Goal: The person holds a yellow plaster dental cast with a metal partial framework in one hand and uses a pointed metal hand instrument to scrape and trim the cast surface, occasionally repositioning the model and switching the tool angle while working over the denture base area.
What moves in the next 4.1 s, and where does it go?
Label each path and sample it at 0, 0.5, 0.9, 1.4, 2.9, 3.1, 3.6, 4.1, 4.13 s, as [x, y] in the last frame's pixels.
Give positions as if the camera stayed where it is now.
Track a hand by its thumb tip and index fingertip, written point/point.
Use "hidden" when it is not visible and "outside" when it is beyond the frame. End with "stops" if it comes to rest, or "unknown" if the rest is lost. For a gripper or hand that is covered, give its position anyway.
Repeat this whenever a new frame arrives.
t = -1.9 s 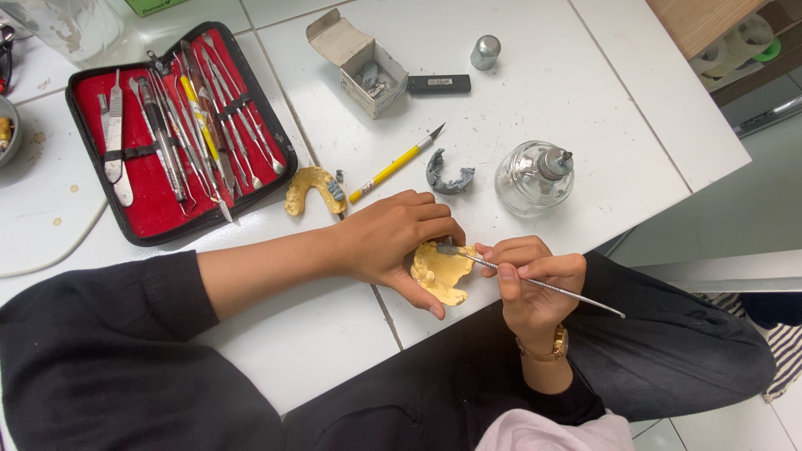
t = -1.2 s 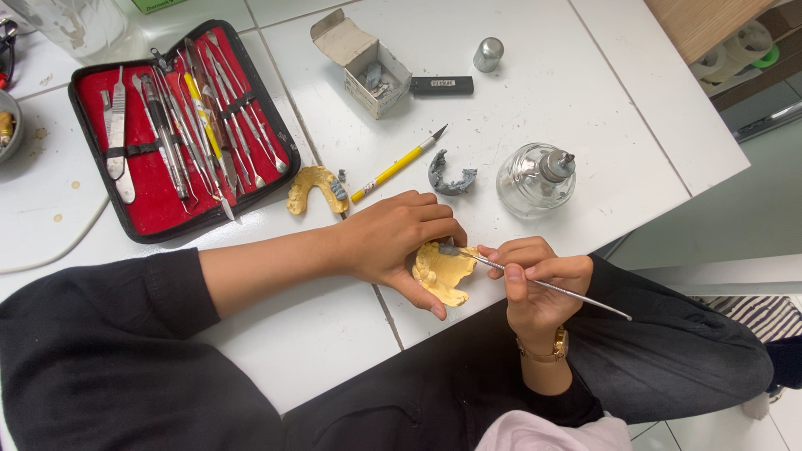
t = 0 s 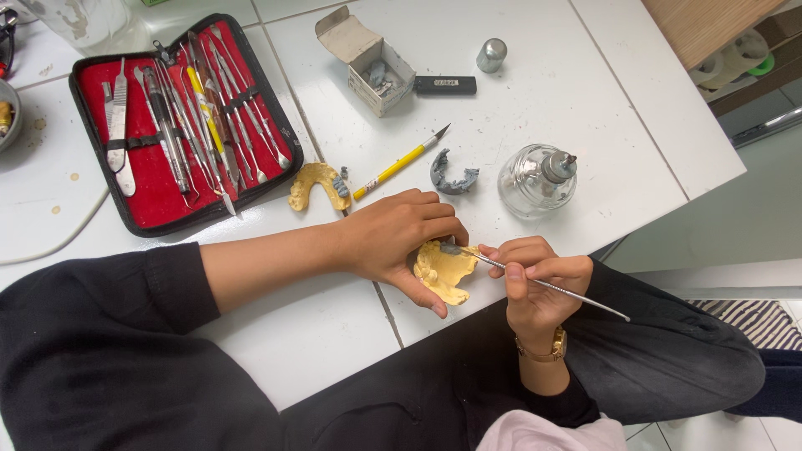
double-ended metal carving instrument: [536, 282] [537, 282] [556, 271] [571, 268] [594, 236] [587, 247] [584, 240] stops
left hand: [438, 321]/[451, 247] [438, 322]/[452, 247] [438, 313]/[457, 241] [436, 314]/[466, 236] [433, 324]/[460, 245] stops
right hand: [511, 260]/[538, 261] [512, 260]/[538, 260] [530, 248]/[556, 250] [551, 248]/[577, 253] [579, 220]/[606, 226] [567, 226]/[594, 231] [571, 228]/[598, 233] [571, 224]/[594, 240] [570, 224]/[594, 240]

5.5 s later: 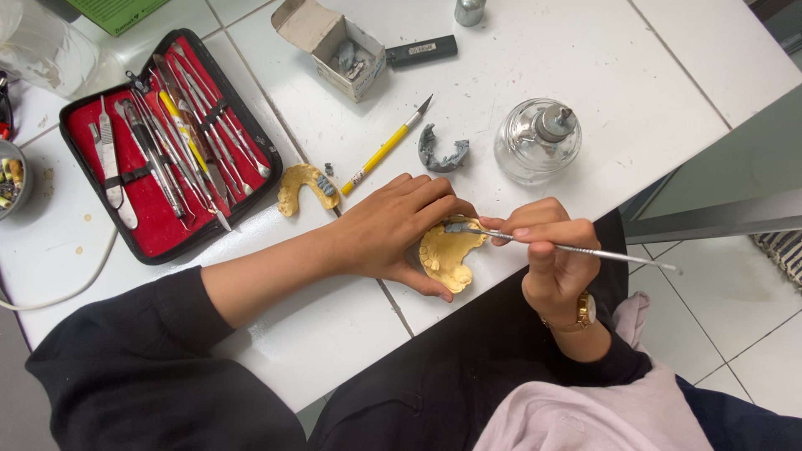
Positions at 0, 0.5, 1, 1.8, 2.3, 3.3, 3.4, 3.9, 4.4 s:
double-ended metal carving instrument: [566, 247] [569, 255] [564, 261] [569, 260] [563, 262] [560, 258] stops
right hand: [540, 247]/[526, 228] [539, 253]/[523, 236] [536, 258]/[520, 245] [527, 238]/[557, 244] [521, 241]/[551, 244] [522, 235]/[551, 240] [521, 234]/[551, 239] [514, 236]/[545, 239] [513, 237]/[543, 240]

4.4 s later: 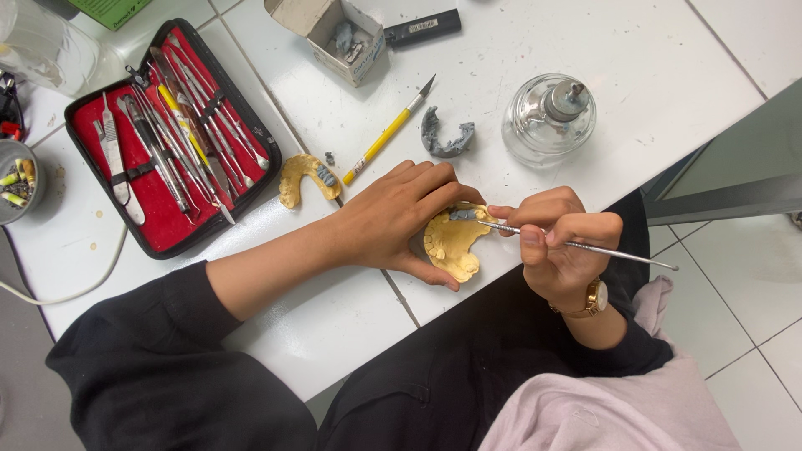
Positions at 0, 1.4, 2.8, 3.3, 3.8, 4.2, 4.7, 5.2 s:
double-ended metal carving instrument: [570, 243] [570, 243] [590, 238] stops
right hand: [525, 221]/[557, 224] [528, 219]/[561, 223] [546, 213]/[577, 216] [542, 219]/[570, 222] [546, 221]/[576, 224] stops

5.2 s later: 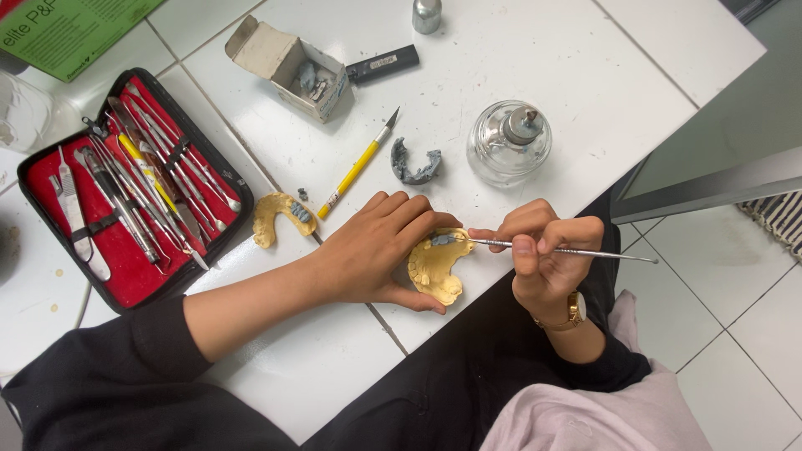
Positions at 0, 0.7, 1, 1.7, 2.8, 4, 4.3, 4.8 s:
yellow plaster dental cast with full palate: [437, 264] [439, 259] [438, 257] [437, 255] [437, 252] [436, 242] [434, 240] [435, 235]
double-ended metal carving instrument: [555, 249] [555, 243] [553, 241] [552, 242] [607, 157] [592, 156] stops
left hand: [441, 319]/[450, 226] [442, 313]/[451, 221] [442, 311]/[451, 220] [440, 309]/[449, 219] [438, 308]/[458, 205] [426, 280]/[460, 195] [422, 267]/[462, 189] [424, 261]/[461, 184]
right hand: [519, 232]/[547, 233] [524, 226]/[550, 228] [521, 224]/[548, 224] [521, 223]/[546, 224] [590, 149]/[620, 153] [579, 145]/[611, 149] [581, 146]/[611, 151] [573, 148]/[604, 147]

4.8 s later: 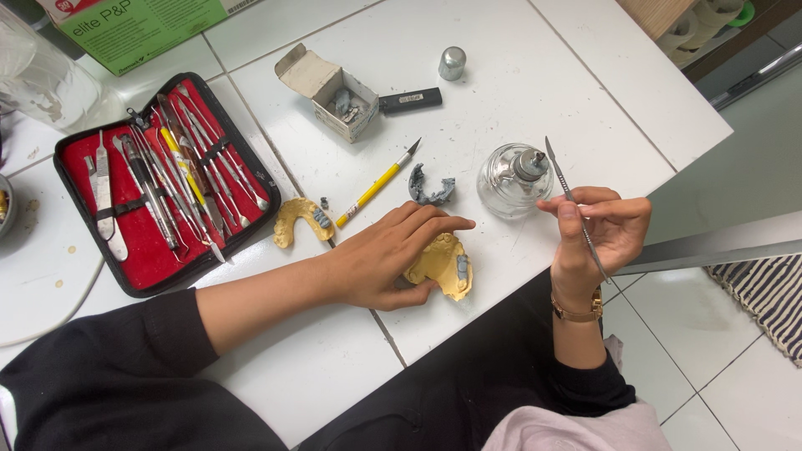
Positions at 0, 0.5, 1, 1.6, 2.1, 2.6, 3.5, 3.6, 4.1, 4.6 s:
double-ended metal carving instrument: [579, 213] [574, 215] [575, 209] [575, 215] [537, 258] [542, 266] [546, 307] [545, 306] stops
left hand: [427, 288]/[469, 221] [421, 286]/[468, 221] [422, 279]/[467, 218] [434, 290]/[460, 217] [441, 308]/[447, 235] [444, 319]/[446, 239] [439, 317]/[441, 246] stops
right hand: [568, 201]/[595, 204] [563, 201]/[591, 203] [564, 196]/[589, 202] [563, 200]/[587, 207] [524, 243]/[545, 239] [528, 260]/[539, 249] [505, 290]/[532, 287] [505, 289]/[531, 286] [500, 289]/[523, 284] [497, 289]/[520, 284]

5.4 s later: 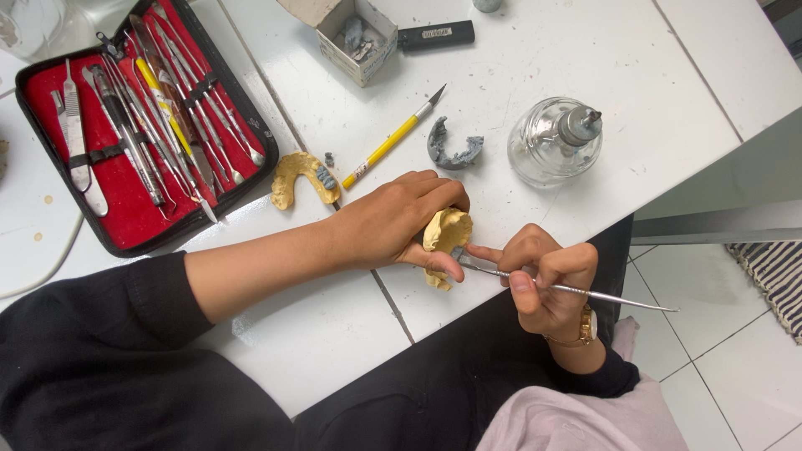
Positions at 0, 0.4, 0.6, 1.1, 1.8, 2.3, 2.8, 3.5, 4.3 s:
yellow plaster dental cast with full palate: [446, 244] [447, 244] [447, 244] [446, 244] [445, 243] [443, 244] [443, 245] [439, 221] [447, 203]
double-ended metal carving instrument: [564, 287] [564, 287] [563, 287] [563, 287] [563, 285] [560, 285] [588, 279] [637, 196] [634, 182]
left hand: [455, 290]/[455, 217] [455, 289]/[456, 216] [456, 289]/[456, 216] [456, 288]/[456, 215] [455, 288]/[455, 215] [451, 289]/[453, 216] [450, 288]/[453, 213] [448, 234]/[445, 183] [451, 209]/[461, 164]
right hand: [520, 265]/[544, 264] [519, 265]/[543, 266] [518, 266]/[543, 266] [519, 265]/[544, 264] [519, 265]/[542, 267] [516, 264]/[537, 266] [551, 254]/[577, 254] [617, 171]/[645, 182] [628, 161]/[653, 177]

